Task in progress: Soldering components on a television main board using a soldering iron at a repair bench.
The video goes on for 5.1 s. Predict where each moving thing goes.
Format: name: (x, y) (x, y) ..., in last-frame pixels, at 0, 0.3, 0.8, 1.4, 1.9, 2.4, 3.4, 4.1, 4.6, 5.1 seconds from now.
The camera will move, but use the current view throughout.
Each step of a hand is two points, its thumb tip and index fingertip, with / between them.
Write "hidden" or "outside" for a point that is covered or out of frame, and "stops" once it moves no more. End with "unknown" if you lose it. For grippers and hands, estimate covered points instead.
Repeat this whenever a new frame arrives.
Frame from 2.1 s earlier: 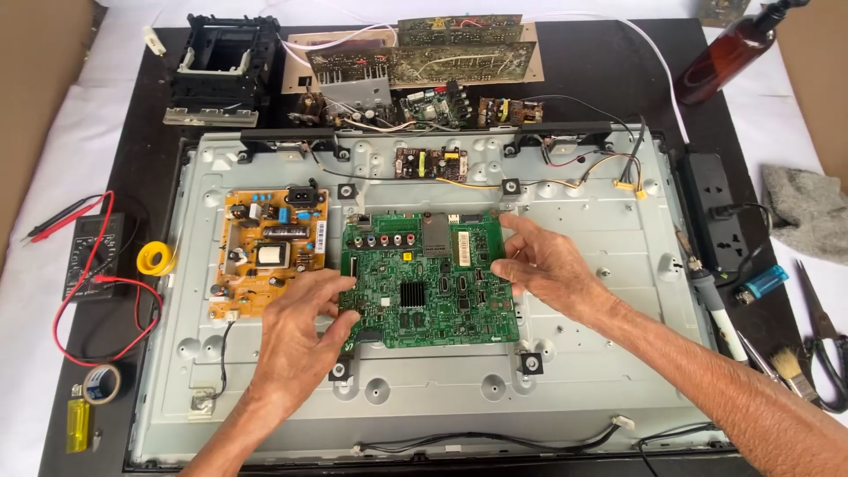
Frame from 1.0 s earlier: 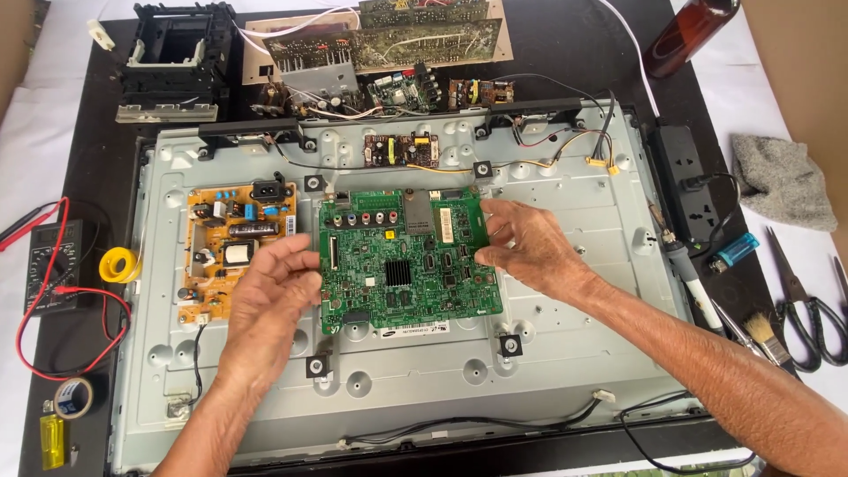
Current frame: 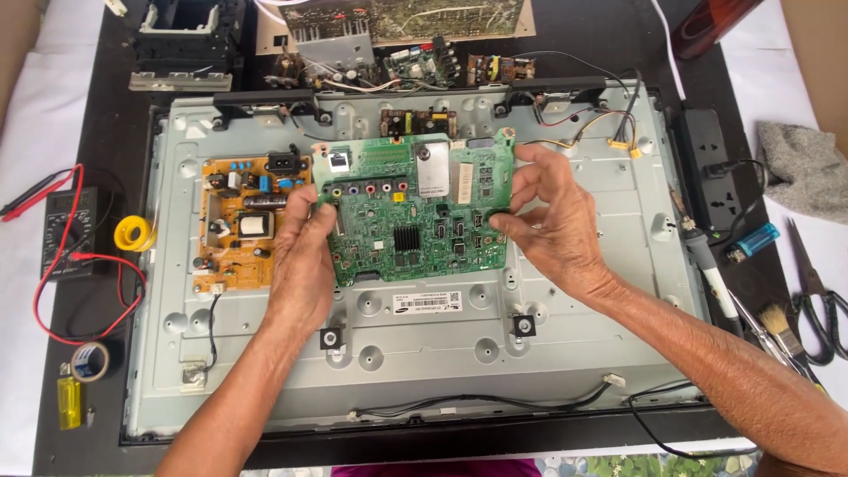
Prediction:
green TV main board: (415, 209) (415, 202) (426, 218) (427, 221) (408, 222) (418, 222) (421, 219) (347, 184) (412, 218) (411, 226)
grey and white soldering iron: (709, 266) (709, 266) (709, 266) (709, 266) (717, 275) outside (801, 365) (783, 325) (635, 258) (636, 257)
left hand: (323, 208)/(326, 194) (309, 192)/(317, 185) (320, 206)/(320, 190) (331, 219)/(317, 258) (324, 219)/(311, 194) (318, 219)/(306, 204) (323, 216)/(311, 246) (204, 233)/(258, 180) (307, 253)/(319, 229) (315, 260)/(310, 255)
right hand: (500, 221)/(525, 150) (497, 218)/(527, 144) (508, 228)/(533, 153) (801, 310)/(803, 298) (720, 281)/(733, 276) outside/(812, 329) (816, 394)/(797, 396) (777, 345)/(792, 326) (635, 266)/(595, 222) (612, 259)/(608, 235)

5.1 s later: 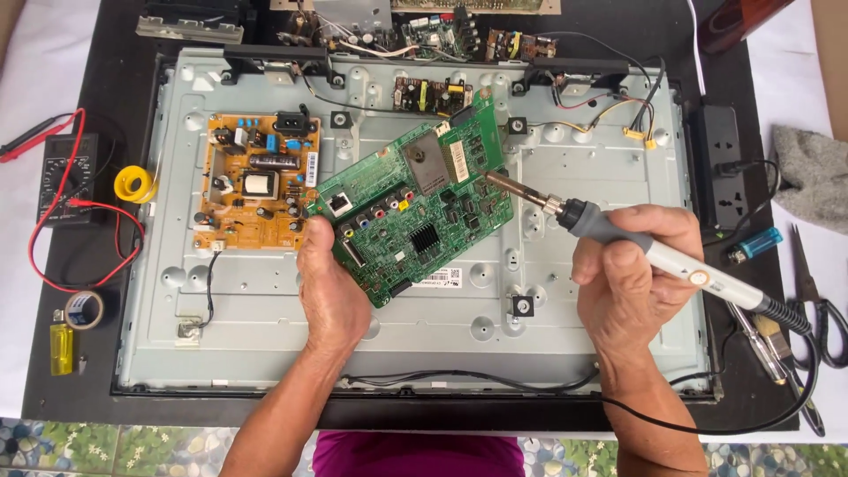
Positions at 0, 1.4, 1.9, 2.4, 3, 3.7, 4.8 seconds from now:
green TV main board: (415, 204) (398, 203) (402, 196) (398, 200) stops
grey and white soldering iron: (648, 248) (501, 305) (472, 314) (465, 307) (456, 310) stops
left hand: (315, 231)/(309, 226) (289, 216)/(304, 202) (281, 213)/(298, 211) (278, 190)/(298, 191) (279, 199)/(313, 188) (287, 207)/(324, 190) (286, 211)/(325, 196)
right hand: (623, 248)/(620, 225) (476, 299)/(465, 285) (457, 303)/(436, 290) (448, 303)/(429, 283) (443, 299)/(422, 280) stops

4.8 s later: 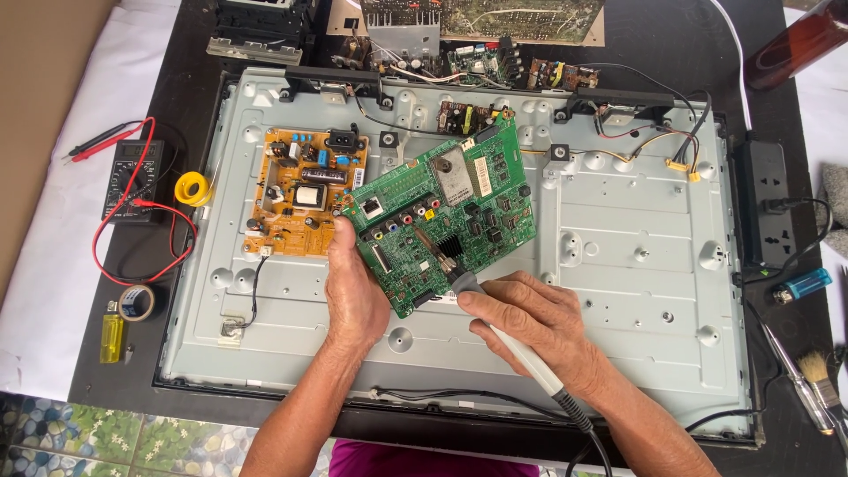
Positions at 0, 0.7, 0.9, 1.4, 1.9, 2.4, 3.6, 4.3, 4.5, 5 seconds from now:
right hand: (478, 315)/(460, 296) (474, 347)/(467, 273) (474, 335)/(470, 276) (467, 338)/(464, 276) stops

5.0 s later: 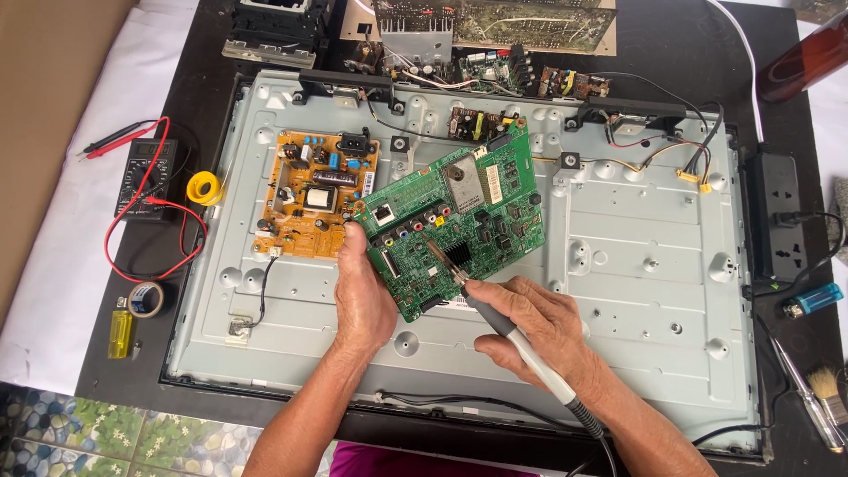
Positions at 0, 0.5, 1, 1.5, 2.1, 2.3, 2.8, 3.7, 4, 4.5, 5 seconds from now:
grey and white soldering iron: (511, 331) (509, 334) (511, 336) (509, 336) (509, 336) (536, 330) (539, 321) (534, 318) (532, 316) (539, 318) (539, 316)
right hand: (475, 336)/(472, 284) (472, 338)/(469, 285) (473, 338)/(471, 288) (473, 340)/(470, 287) (473, 340)/(471, 289) (510, 321)/(506, 280) (502, 308)/(499, 275) (498, 305)/(497, 270) (502, 304)/(498, 273) (508, 310)/(507, 270) (507, 310)/(505, 268)

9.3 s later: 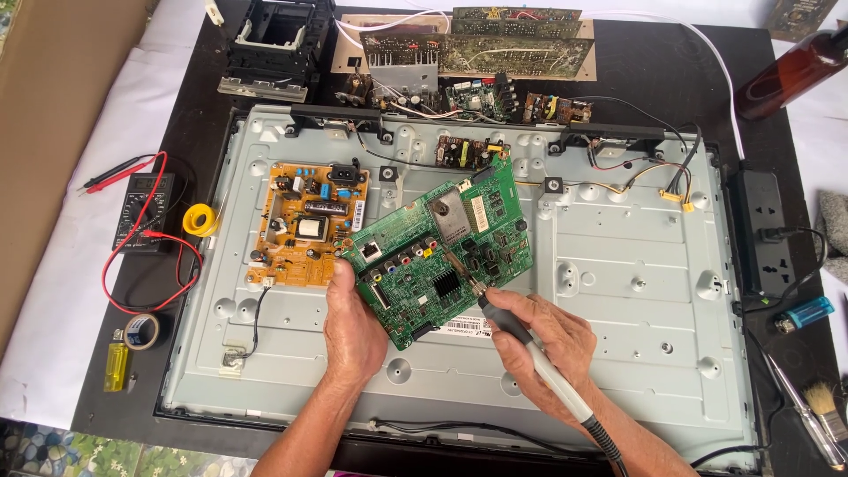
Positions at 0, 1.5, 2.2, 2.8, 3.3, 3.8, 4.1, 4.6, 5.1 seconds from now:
grey and white soldering iron: (530, 343) (544, 345) (562, 336) (565, 328) (569, 325) (566, 326) (566, 323) (557, 330) (559, 334)
right hand: (501, 336)/(495, 294) (515, 333)/(505, 302) (535, 311)/(517, 289) (541, 306)/(519, 285) (543, 303)/(526, 279) (541, 303)/(522, 278) (544, 300)/(523, 279) (532, 310)/(519, 287) (535, 312)/(520, 289)

